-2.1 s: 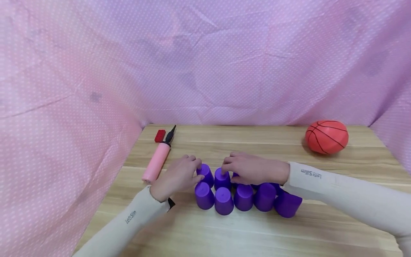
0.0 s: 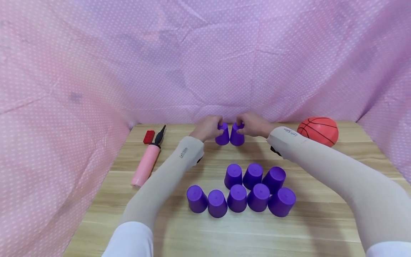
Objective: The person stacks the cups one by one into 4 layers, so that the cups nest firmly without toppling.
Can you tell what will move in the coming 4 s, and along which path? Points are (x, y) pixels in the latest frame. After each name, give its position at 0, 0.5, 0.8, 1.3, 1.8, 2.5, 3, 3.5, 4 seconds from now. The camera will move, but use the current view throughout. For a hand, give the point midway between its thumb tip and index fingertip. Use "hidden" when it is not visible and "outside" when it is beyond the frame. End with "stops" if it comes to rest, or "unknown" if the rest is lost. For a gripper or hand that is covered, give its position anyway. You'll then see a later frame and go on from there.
purple plastic cup: (233, 176) (233, 176) (233, 176) (235, 179) (235, 179) (219, 160) (201, 143) (204, 135) (208, 135)
purple plastic cup: (252, 176) (252, 176) (252, 176) (256, 181) (256, 180) (253, 165) (255, 141) (253, 137) (253, 135)
left hand: (221, 129) (219, 131) (222, 150) (234, 176) (232, 176) (215, 155) (198, 138) (201, 131) (205, 130)
right hand: (238, 129) (242, 129) (251, 142) (258, 176) (257, 177) (257, 161) (258, 137) (255, 132) (255, 130)

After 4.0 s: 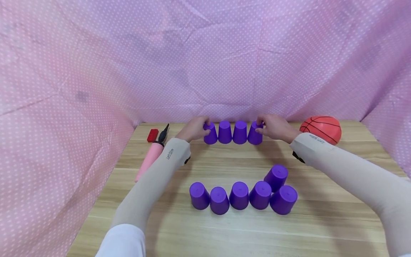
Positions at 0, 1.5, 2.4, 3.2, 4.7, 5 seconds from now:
purple plastic cup: (276, 177) (276, 177) (277, 179) (277, 180) (267, 145) (264, 129)
purple plastic cup: (200, 196) (200, 196) (199, 197) (199, 197) (204, 146) (206, 131)
left hand: (208, 129) (195, 158) (193, 197) (193, 199) (198, 144) (202, 128)
right hand: (257, 128) (280, 153) (284, 179) (282, 181) (272, 143) (268, 126)

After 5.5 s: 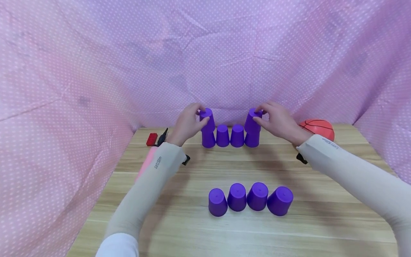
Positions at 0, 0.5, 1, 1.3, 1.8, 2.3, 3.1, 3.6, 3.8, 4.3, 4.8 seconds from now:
left hand: (205, 115) (209, 115) (211, 113) (210, 113) (209, 113) (199, 124) (212, 186) (216, 202) (216, 202) (217, 203) (213, 199)
right hand: (255, 115) (251, 115) (250, 113) (251, 114) (252, 114) (260, 120) (247, 181) (240, 198) stops

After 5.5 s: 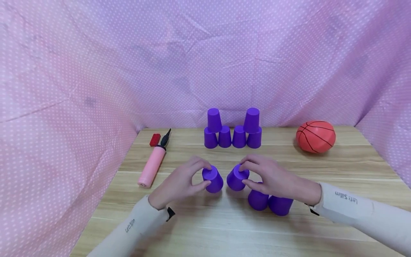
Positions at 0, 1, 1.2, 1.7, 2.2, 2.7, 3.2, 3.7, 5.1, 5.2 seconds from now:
purple plastic cup: (213, 179) (211, 131) (213, 121) (218, 103) (219, 98) stops
purple plastic cup: (237, 178) (239, 127) (238, 120) (233, 116) (232, 121) stops
left hand: (210, 178) (208, 129) (209, 116) (215, 96) (216, 90) (218, 89) (221, 92) (221, 90) (216, 126) (221, 137)
right hand: (242, 179) (243, 124) (241, 116) (234, 110) (231, 114) (232, 112) (231, 112) (232, 113) (255, 131) (260, 141)

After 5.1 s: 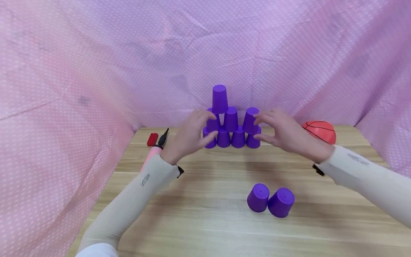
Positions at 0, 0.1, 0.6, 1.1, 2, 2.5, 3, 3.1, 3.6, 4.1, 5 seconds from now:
purple plastic cup: (258, 198) (258, 198) (258, 198) (259, 198) (255, 194) (238, 174) (220, 142) (217, 135) (214, 89) (219, 77) (228, 72)
purple plastic cup: (281, 203) (281, 203) (281, 203) (280, 204) (279, 203) (277, 190) (261, 146) (258, 135) (245, 101) (242, 99) (241, 99)
left hand: (215, 126) (220, 138) (249, 186) (260, 199) (256, 192) (237, 173) (216, 139) (213, 130) (211, 79) (216, 64) (228, 56)
right hand: (255, 131) (260, 142) (283, 196) (287, 205) (285, 205) (285, 191) (267, 145) (264, 132) (246, 93) (242, 89) (242, 87)

